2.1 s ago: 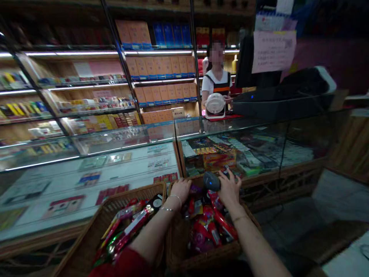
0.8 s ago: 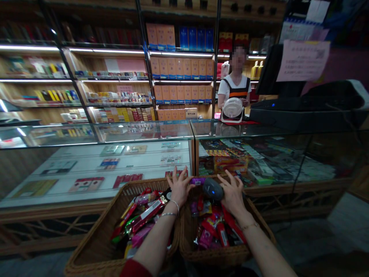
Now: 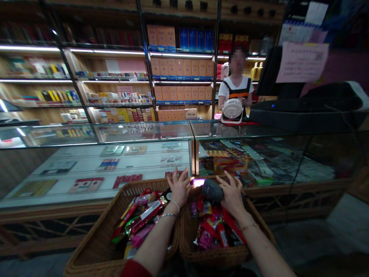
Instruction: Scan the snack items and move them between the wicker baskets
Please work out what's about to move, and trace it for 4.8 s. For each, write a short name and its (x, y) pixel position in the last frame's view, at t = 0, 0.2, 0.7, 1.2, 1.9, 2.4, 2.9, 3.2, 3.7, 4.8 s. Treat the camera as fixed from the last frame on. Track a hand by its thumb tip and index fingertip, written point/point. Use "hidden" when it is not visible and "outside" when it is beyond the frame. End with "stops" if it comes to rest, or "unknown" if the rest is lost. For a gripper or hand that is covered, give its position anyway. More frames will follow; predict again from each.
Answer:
dark gray barcode scanner: (213, 191) (213, 191) (213, 191) (213, 188) (211, 182) (193, 188) (190, 189) (192, 188) (214, 182) (224, 185)
purple candy stick pack: (197, 182) (197, 182) (197, 183) (197, 180) (195, 174) (165, 180) (132, 200) (137, 199) (127, 204) (127, 204)
left hand: (192, 186)/(193, 179) (191, 186)/(193, 180) (192, 186)/(194, 178) (192, 185)/(193, 176) (188, 180)/(191, 171) (152, 187)/(156, 177) (125, 198)/(117, 184) (134, 194)/(120, 182) (176, 187)/(168, 171) (205, 202)/(202, 202)
right hand: (224, 193)/(217, 190) (222, 193)/(216, 191) (223, 194)/(216, 191) (223, 192)/(216, 187) (221, 186)/(214, 179) (204, 189)/(196, 183) (200, 189)/(194, 184) (203, 188)/(197, 183) (223, 185)/(218, 179) (233, 189)/(228, 184)

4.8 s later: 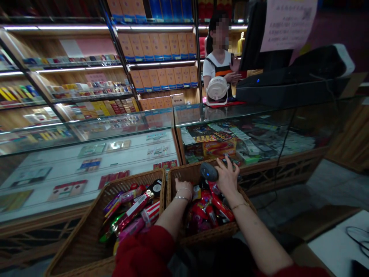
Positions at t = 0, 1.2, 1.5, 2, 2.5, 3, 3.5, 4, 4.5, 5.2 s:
dark gray barcode scanner: (209, 172) (209, 173) (202, 176) (192, 180) (192, 182) (191, 182) (191, 183) (190, 182) (190, 178) (176, 183)
red candy stick pack: hidden (181, 175) (176, 174) (176, 175) (176, 176) (176, 176) (176, 177) (175, 175) (174, 172) (145, 179)
left hand: (193, 190)/(191, 190) (175, 180)/(177, 173) (171, 180)/(172, 172) (170, 182)/(171, 172) (171, 182)/(172, 172) (170, 183)/(171, 173) (169, 183)/(171, 174) (169, 183)/(171, 173) (168, 179)/(167, 172) (137, 188)/(136, 180)
right hand: (218, 175)/(213, 170) (218, 176)/(212, 172) (212, 177)/(205, 175) (203, 180)/(196, 178) (203, 183)/(195, 181) (203, 183)/(195, 181) (201, 184)/(195, 182) (201, 183)/(194, 180) (201, 181)/(194, 176) (186, 182)/(180, 179)

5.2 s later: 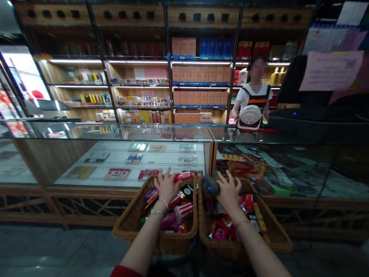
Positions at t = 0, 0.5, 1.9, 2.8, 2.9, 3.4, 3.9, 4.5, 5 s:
dark gray barcode scanner: (210, 186) (212, 186) (244, 186) (245, 186) (246, 185) (241, 183) (226, 185) stops
red candy stick pack: (183, 176) (174, 185) (175, 190) stops
yellow and dark red snack packet: hidden hidden hidden hidden (223, 197) (213, 177) (209, 176) stops
left hand: (179, 181)/(178, 175) (176, 181)/(171, 173) (231, 204)/(221, 200) (228, 202)/(220, 196) (225, 200)/(220, 192) (204, 184)/(208, 170) stops
right hand: (220, 188)/(214, 184) (222, 188)/(217, 184) (255, 193)/(248, 187) (256, 193)/(250, 187) (257, 193)/(250, 187) (249, 188)/(244, 184) (235, 189)/(230, 184) stops

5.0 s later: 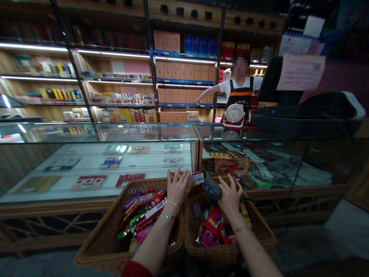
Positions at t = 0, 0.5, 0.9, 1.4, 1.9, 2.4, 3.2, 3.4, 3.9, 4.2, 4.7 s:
dark gray barcode scanner: (212, 189) (212, 189) (212, 189) (212, 188) (212, 187) (210, 184) (199, 188) (196, 189) (194, 192) (196, 191) (207, 187)
yellow and dark red snack packet: (195, 179) (196, 179) (195, 179) (195, 179) (194, 179) (192, 178) (177, 184) (169, 189) (157, 210) (157, 234) (157, 234)
left hand: (189, 187)/(191, 173) (189, 187)/(191, 173) (189, 187)/(191, 172) (188, 187)/(191, 173) (188, 187)/(190, 173) (187, 186)/(187, 172) (172, 195)/(171, 180) (163, 202)/(163, 185) (145, 225)/(153, 200) (146, 225)/(153, 196) (168, 209)/(163, 184)
right hand: (222, 193)/(216, 188) (222, 192)/(216, 189) (222, 193)/(216, 188) (221, 192)/(216, 187) (221, 191)/(215, 185) (220, 189)/(213, 181) (209, 191)/(202, 184) (206, 192)/(200, 186) (204, 193)/(198, 188) (204, 193)/(198, 188) (215, 191)/(209, 185)

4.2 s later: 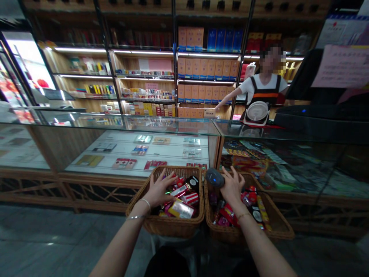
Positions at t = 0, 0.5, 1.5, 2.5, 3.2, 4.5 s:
dark gray barcode scanner: (215, 178) (225, 176) (260, 178) (265, 178) (264, 179) (233, 181)
left hand: (173, 199)/(178, 177) (190, 189)/(187, 169) (241, 186)/(232, 171) (250, 192)/(247, 187) (238, 181)/(238, 179) (209, 174)/(212, 167)
right hand: (223, 181)/(217, 176) (234, 181)/(228, 175) (267, 185)/(263, 179) (271, 186)/(268, 180) (270, 187)/(267, 181) (243, 185)/(236, 180)

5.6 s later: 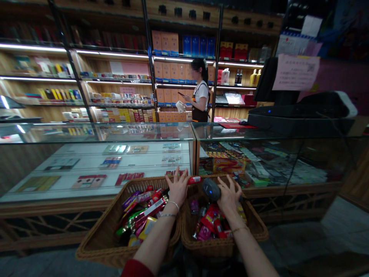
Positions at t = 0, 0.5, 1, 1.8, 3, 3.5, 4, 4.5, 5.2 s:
dark gray barcode scanner: (211, 189) (211, 189) (211, 190) (211, 190) (211, 185) (202, 185) (190, 189) (189, 191) (194, 188)
red candy stick pack: (194, 180) (194, 180) (195, 180) (195, 181) (190, 177) (181, 179) (158, 191) (136, 205) (145, 201)
right hand: (222, 193)/(215, 189) (222, 194)/(215, 189) (221, 194)/(215, 189) (221, 195)/(214, 190) (219, 189)/(214, 185) (211, 188)/(205, 185) (200, 191)/(194, 188) (198, 192)/(193, 190) (202, 190)/(198, 187)

